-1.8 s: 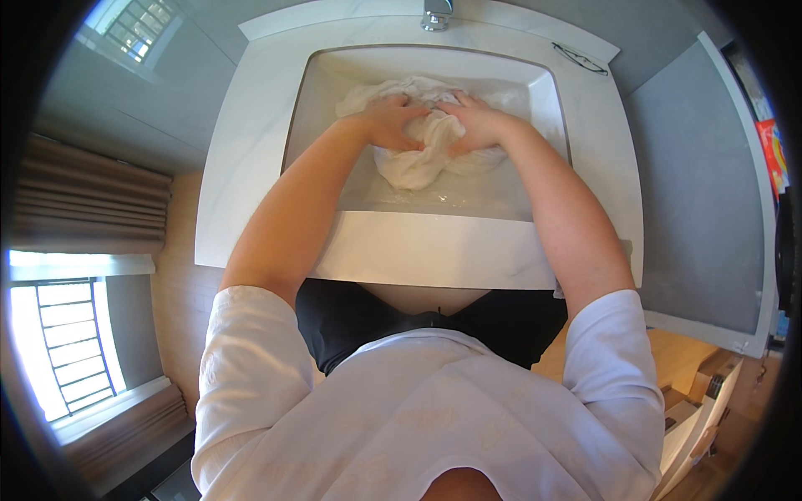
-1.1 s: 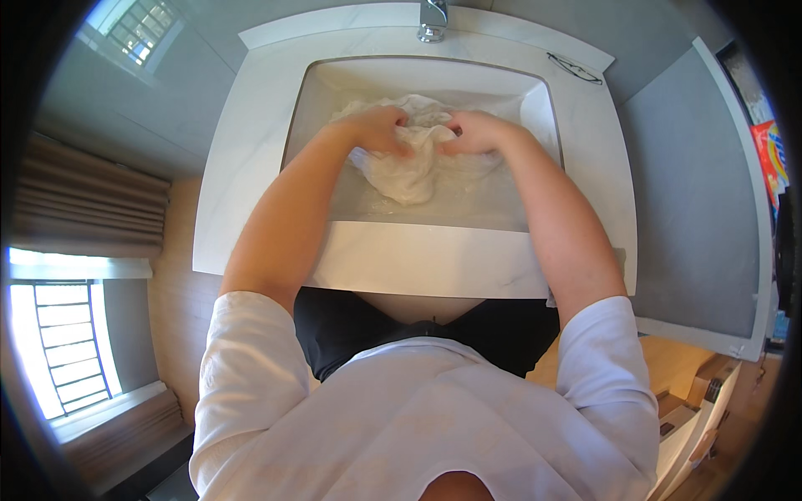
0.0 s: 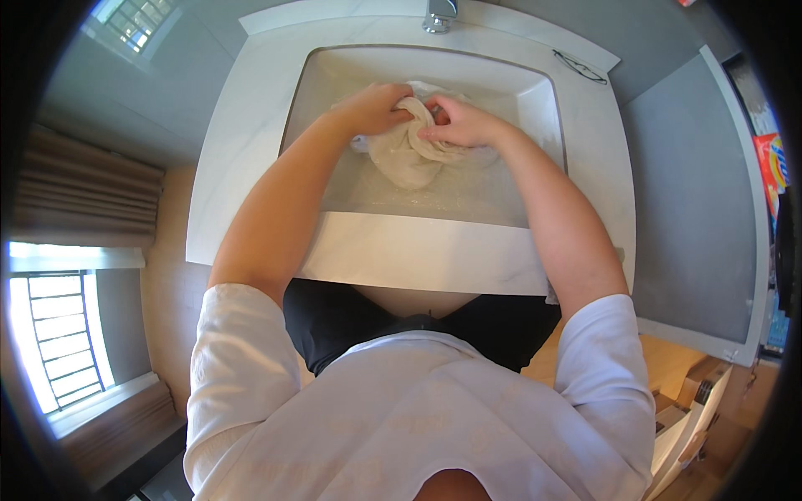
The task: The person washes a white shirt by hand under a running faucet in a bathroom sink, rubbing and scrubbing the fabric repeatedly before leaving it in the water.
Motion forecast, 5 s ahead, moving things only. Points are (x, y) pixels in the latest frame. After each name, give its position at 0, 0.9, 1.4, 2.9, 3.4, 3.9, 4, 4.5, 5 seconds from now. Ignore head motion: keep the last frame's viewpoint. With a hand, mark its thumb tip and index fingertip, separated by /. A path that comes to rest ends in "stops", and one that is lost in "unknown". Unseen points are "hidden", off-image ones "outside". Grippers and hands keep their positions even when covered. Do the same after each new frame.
wet white shirt: (414, 142) (427, 122) (416, 137) (437, 121) (437, 124) (443, 113) (446, 113) (431, 119) (444, 108)
left hand: (410, 118)/(408, 103) (387, 93)/(394, 75) (411, 95)/(406, 104) (376, 102)/(377, 94) (391, 86)/(394, 80) (414, 95)/(416, 84) (423, 98)/(420, 91) (411, 80)/(416, 83) (422, 73)/(430, 69)
right hand: (420, 131)/(427, 126) (455, 96)/(449, 101) (410, 111)/(428, 106) (491, 76)/(492, 75) (465, 87)/(481, 92) (487, 58)/(482, 53) (488, 61)/(482, 55) (451, 94)/(439, 84) (481, 71)/(482, 67)

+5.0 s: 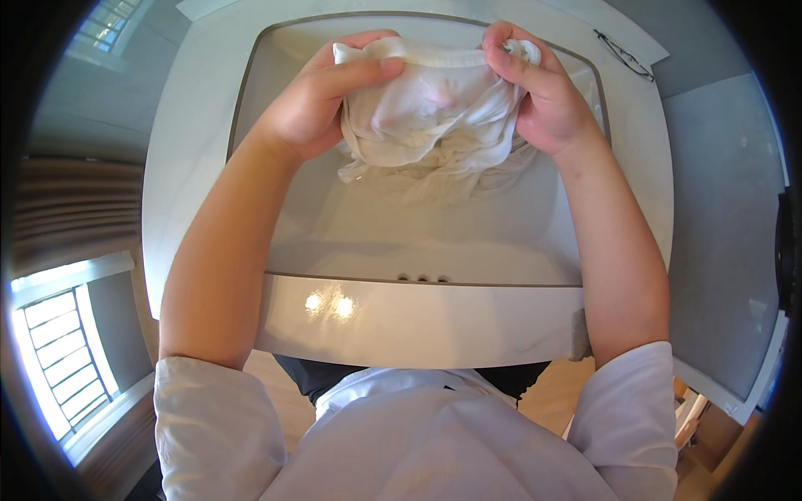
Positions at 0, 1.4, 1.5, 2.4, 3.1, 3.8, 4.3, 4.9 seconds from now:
wet white shirt: (434, 115) (447, 140) (448, 140) (445, 141) (430, 130) (421, 117) (407, 99) (408, 113)
left hand: (396, 63)/(412, 53) (452, 112)/(431, 102) (455, 113)/(433, 101) (451, 108)/(425, 108) (349, 64)/(346, 72) (342, 50)/(350, 51) (276, 14)/(289, 23) (318, 46)/(317, 38)

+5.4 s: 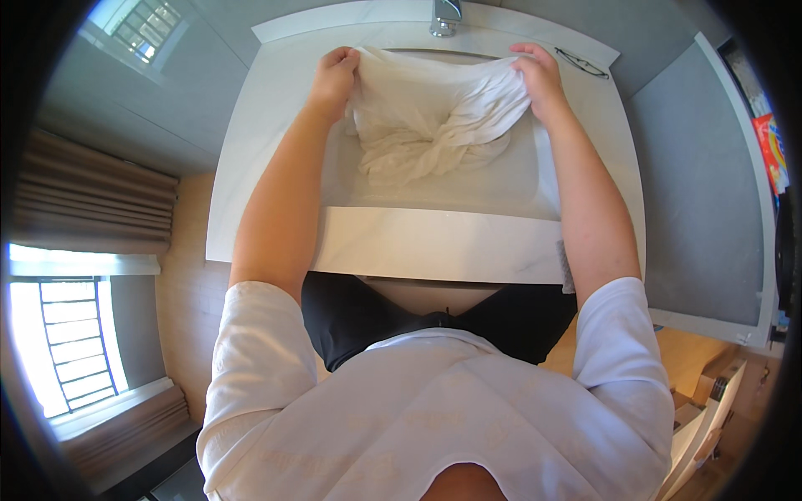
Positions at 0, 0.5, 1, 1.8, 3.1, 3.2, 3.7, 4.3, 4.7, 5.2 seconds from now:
wet white shirt: (434, 113) (441, 125) (434, 133) (431, 133) (431, 134) (431, 135) (427, 134) (430, 134) (427, 134) (420, 137)
left hand: (356, 52)/(363, 59) (373, 57)/(384, 64) (383, 76)/(379, 66) (375, 79)/(371, 81) (372, 80)/(368, 82) (372, 79)/(367, 81) (369, 81)/(365, 83) (374, 80)/(370, 82) (369, 82)/(364, 84) (363, 85)/(359, 88)
right hand: (513, 61)/(510, 48) (512, 70)/(498, 62) (492, 84)/(493, 77) (699, 354)/(669, 350) (699, 362)/(672, 353) (699, 362)/(672, 353) (699, 359)/(670, 349) (698, 351)/(667, 341) (687, 371)/(654, 359) (652, 307)/(613, 293)

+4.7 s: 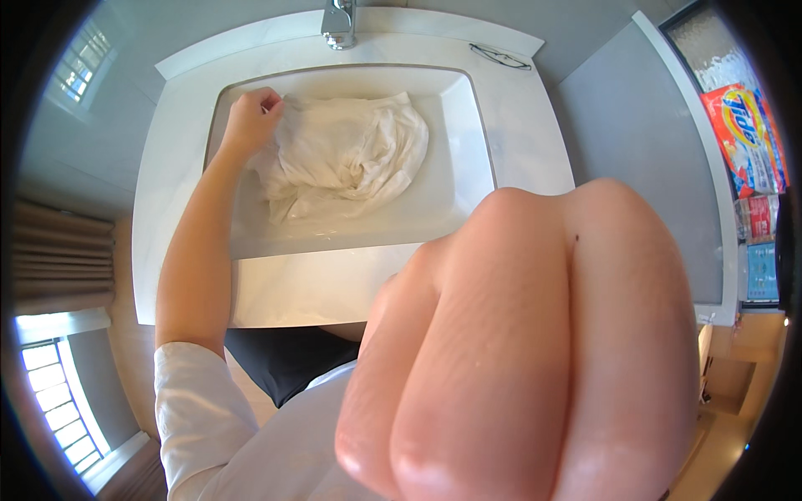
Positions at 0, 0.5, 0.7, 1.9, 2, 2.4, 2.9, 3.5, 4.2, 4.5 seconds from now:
left hand: (279, 104)/(275, 107) (273, 110)/(270, 112) (293, 107)/(290, 107) (341, 173)/(344, 116) stops
right hand: (609, 489)/(573, 466) (544, 476)/(507, 429) (367, 70)/(375, 85) unknown

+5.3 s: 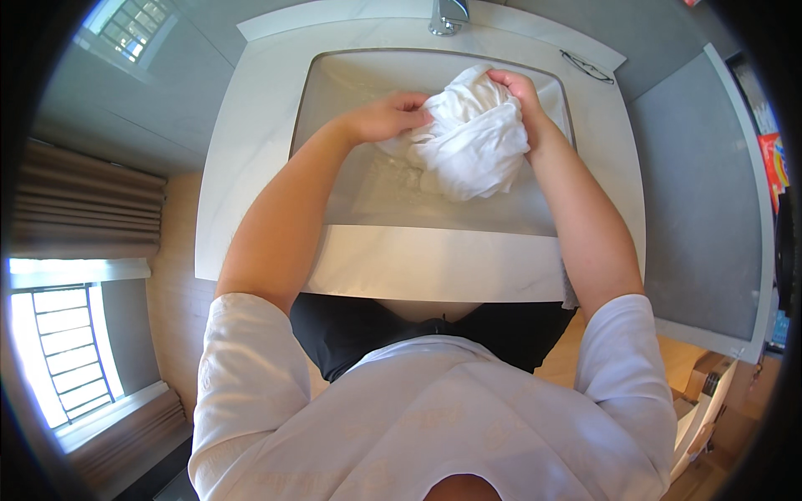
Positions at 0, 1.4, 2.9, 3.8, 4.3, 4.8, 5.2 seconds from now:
wet white shirt: (469, 134) (436, 143) (434, 122) (435, 121) (433, 112) (435, 131) (433, 130)
left hand: (435, 119)/(443, 116) (404, 149)/(410, 109) (405, 137)/(421, 91) (392, 82)/(390, 83) (348, 44)/(362, 52) (401, 113)/(392, 74) (407, 143)/(410, 91)
right hand: (488, 71)/(465, 82) (459, 148)/(457, 139) (467, 151)/(456, 104) (486, 117)/(473, 110) (495, 92)/(489, 91) (469, 125)/(475, 93) (458, 142)/(456, 92)

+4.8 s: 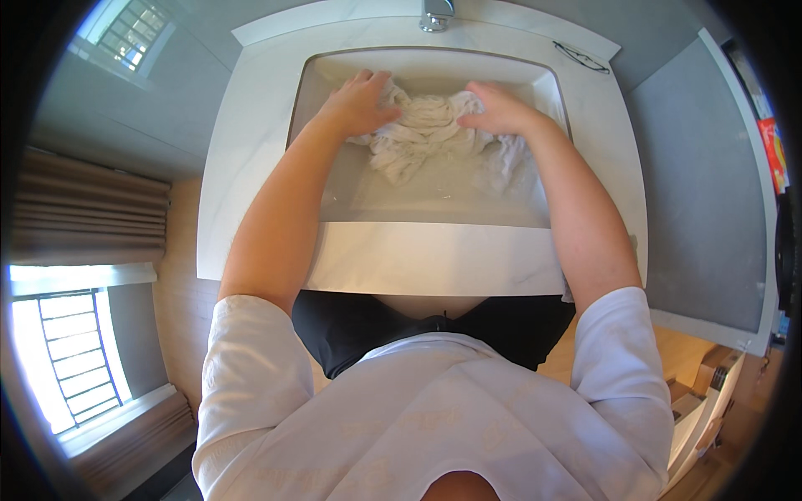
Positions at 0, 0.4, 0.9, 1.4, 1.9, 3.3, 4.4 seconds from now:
left hand: (395, 113)/(384, 75) (402, 142)/(403, 91) (403, 123)/(397, 98) (406, 117)/(397, 102) (401, 103)/(396, 102) (407, 109)/(403, 81) (424, 145)/(421, 96)
right hand: (463, 122)/(468, 90) (453, 140)/(449, 90) (448, 132)/(456, 94) (447, 125)/(458, 96) (448, 104)/(460, 93) (451, 116)/(448, 77) (443, 140)/(429, 94)

